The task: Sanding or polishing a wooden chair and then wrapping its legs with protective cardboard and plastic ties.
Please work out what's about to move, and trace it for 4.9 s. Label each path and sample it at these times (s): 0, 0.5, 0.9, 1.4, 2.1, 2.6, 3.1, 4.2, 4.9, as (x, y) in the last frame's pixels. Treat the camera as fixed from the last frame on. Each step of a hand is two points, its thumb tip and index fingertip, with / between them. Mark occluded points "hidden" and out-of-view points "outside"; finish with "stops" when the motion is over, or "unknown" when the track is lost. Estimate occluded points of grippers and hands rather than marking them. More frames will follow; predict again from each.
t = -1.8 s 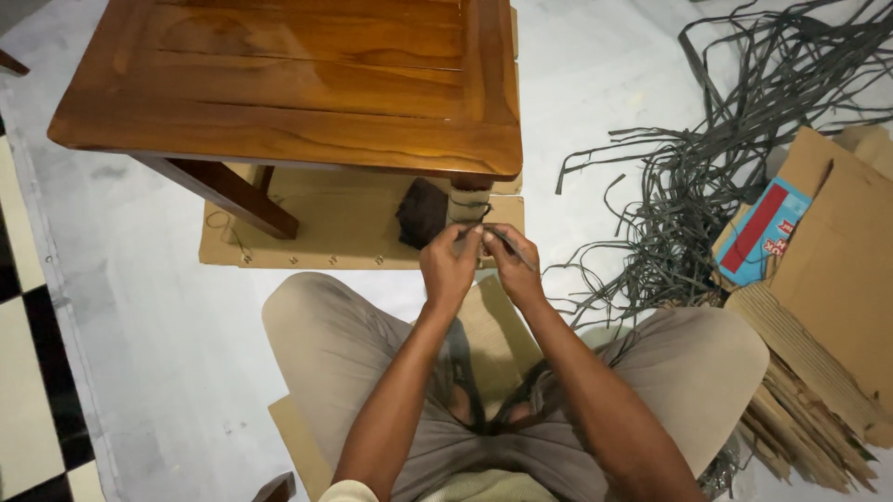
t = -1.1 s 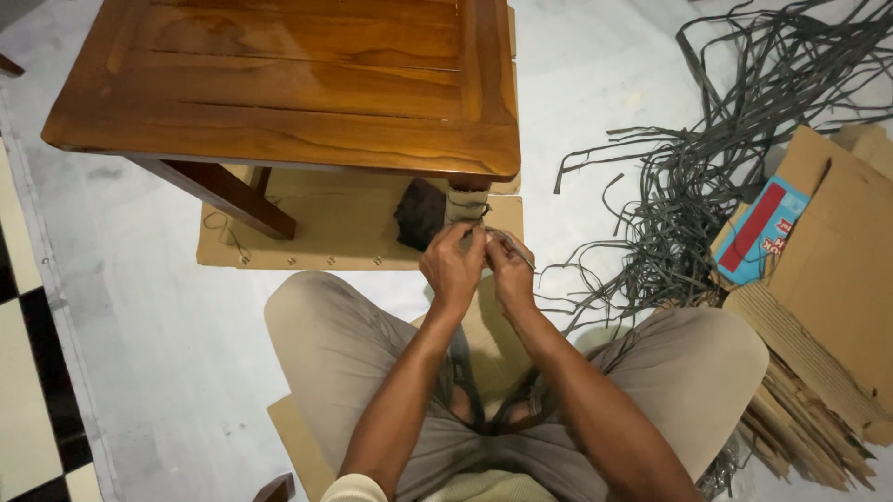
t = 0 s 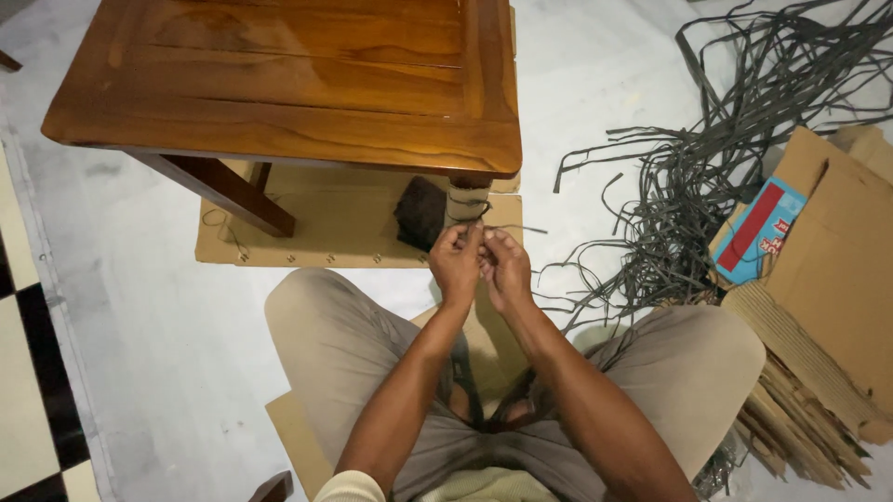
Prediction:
left hand: (484, 230)/(478, 233) (487, 244)/(485, 233) (488, 246)/(486, 231) (479, 238)/(473, 234) (475, 227)/(468, 225) (473, 220)/(469, 227) (473, 224)/(470, 230) (472, 236)/(465, 233) (535, 304)/(534, 301)
right hand: (487, 234)/(487, 235) (490, 234)/(491, 234) (490, 235)/(484, 226) (484, 232)/(479, 230) (478, 237)/(479, 231) (475, 240)/(473, 233) (470, 245)/(468, 238) (484, 265)/(483, 262) (583, 291)/(580, 286)

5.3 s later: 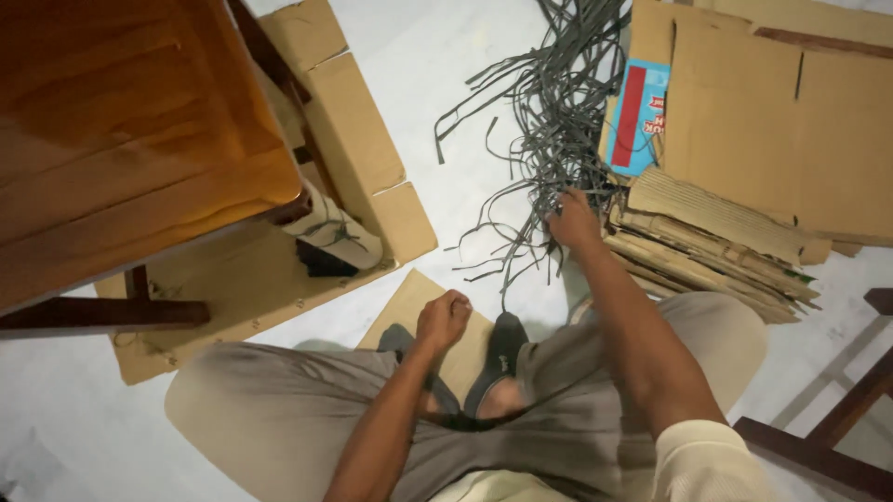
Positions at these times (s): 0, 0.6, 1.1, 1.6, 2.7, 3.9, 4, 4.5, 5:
black plastic tie: hidden hidden (547, 182) (503, 209) (431, 173) (365, 240) (364, 243) (367, 249) (373, 253)
left hand: (466, 308)/(468, 304) (470, 305)/(474, 303) (472, 296)/(476, 291) (450, 264)/(449, 248) (331, 266)/(327, 260) (334, 267)/(333, 264) (334, 271)/(334, 268) (345, 281)/(345, 281) (351, 286)/(350, 286)
right hand: (552, 216)/(559, 202) (544, 212)/(541, 206) (540, 184)/(547, 164) (508, 196)/(504, 193) (442, 172)/(445, 180) (372, 233)/(368, 234) (370, 237)/(369, 239) (380, 252)/(380, 253) (393, 263)/(395, 267)

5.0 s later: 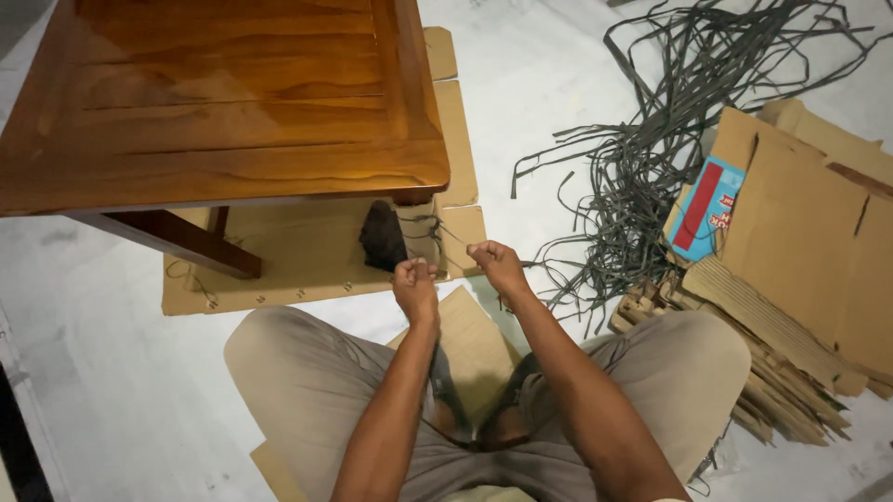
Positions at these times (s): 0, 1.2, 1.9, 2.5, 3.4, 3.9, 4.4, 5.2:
left hand: (421, 261)/(420, 261) (454, 254)/(450, 257) (458, 250)/(454, 252) (460, 254)/(454, 248) (455, 255)/(455, 254) (451, 247)/(450, 249) (454, 258)/(450, 243) (445, 258)/(442, 263)
right hand: (470, 251)/(469, 255) (471, 261)/(470, 265) (471, 254)/(469, 254) (475, 251)/(465, 245) (471, 250)/(469, 248) (466, 243)/(462, 239) (467, 248)/(462, 245) (474, 225)/(475, 222)

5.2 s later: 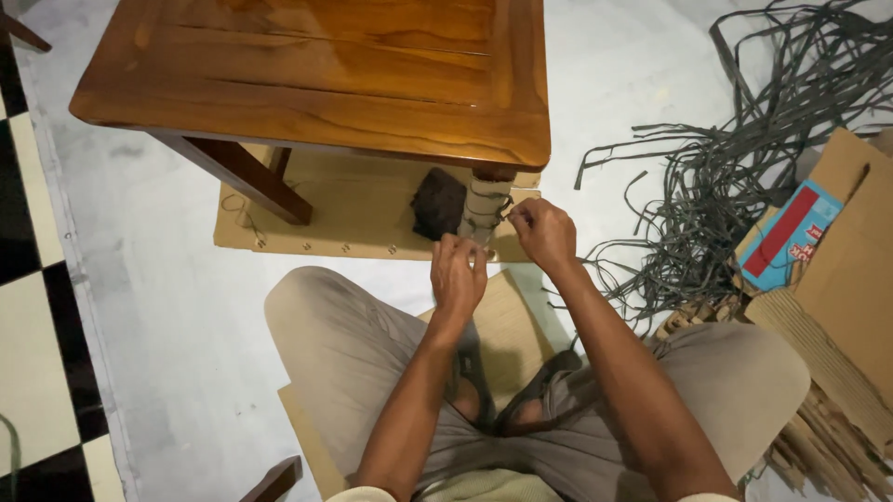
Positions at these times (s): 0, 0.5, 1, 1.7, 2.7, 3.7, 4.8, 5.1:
left hand: (481, 251)/(478, 255) (496, 256)/(491, 255) (486, 260)/(488, 258) (490, 257)/(489, 252) (489, 231)/(486, 238) (485, 237)/(483, 236) (482, 238)/(482, 240) (480, 240)/(483, 243)
right hand: (515, 221)/(517, 217) (516, 220)/(517, 218) (516, 218)/(515, 218) (493, 237)/(488, 230) (494, 241)/(492, 237) (491, 242)/(487, 238) (511, 232)/(509, 231) (511, 222)/(512, 221)

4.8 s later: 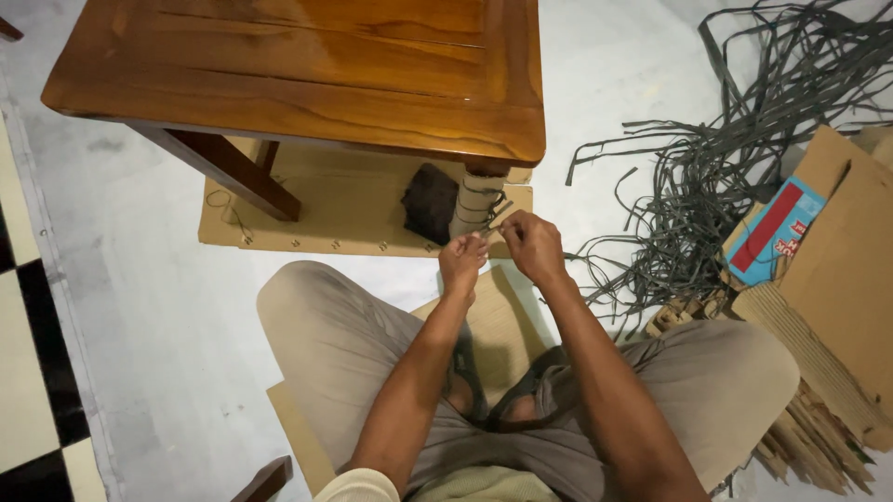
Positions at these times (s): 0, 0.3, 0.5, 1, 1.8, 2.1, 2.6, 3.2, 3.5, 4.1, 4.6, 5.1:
black plastic tie: hidden hidden hidden hidden hidden hidden hidden (630, 265) (650, 241) (595, 242) (532, 258) (530, 217)
left hand: (478, 236)/(478, 238) (476, 237)/(479, 241) (474, 240)/(481, 243) (476, 241)/(472, 240) (478, 240)/(481, 240) (499, 260)/(502, 261) (542, 300)/(541, 301) (541, 306)/(542, 307) (544, 304)/(545, 302) (545, 277)/(546, 265) (516, 263)/(519, 256) (441, 197)/(442, 195)
right hand: (508, 230)/(505, 229) (507, 220)/(508, 219) (506, 223)/(503, 221) (500, 230)/(498, 229) (496, 229)/(487, 230) (538, 242)/(527, 239) (608, 278)/(607, 274) (626, 284)/(628, 274) (659, 245)/(653, 239) (614, 240)/(613, 231) (548, 264)/(548, 263) (541, 226)/(539, 228)

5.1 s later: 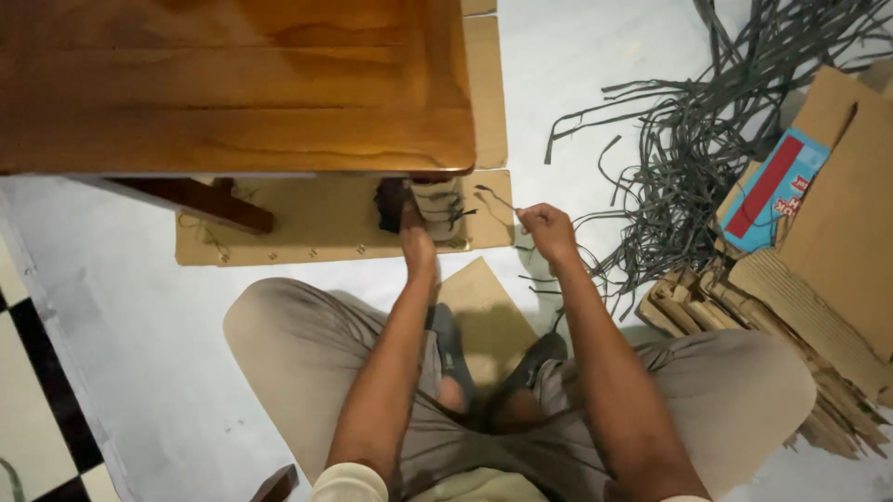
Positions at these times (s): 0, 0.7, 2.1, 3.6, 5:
black plastic tie: (511, 208) (472, 173) (463, 226) (461, 247) (464, 243)
left hand: (412, 202)/(415, 197) (409, 213)/(406, 223) (444, 223)/(440, 224) (471, 250)/(469, 242) (465, 242)/(465, 245)
right hand: (522, 217)/(522, 218) (485, 183)/(483, 182) (473, 226)/(470, 226) (456, 239)/(461, 233) (469, 247)/(466, 245)

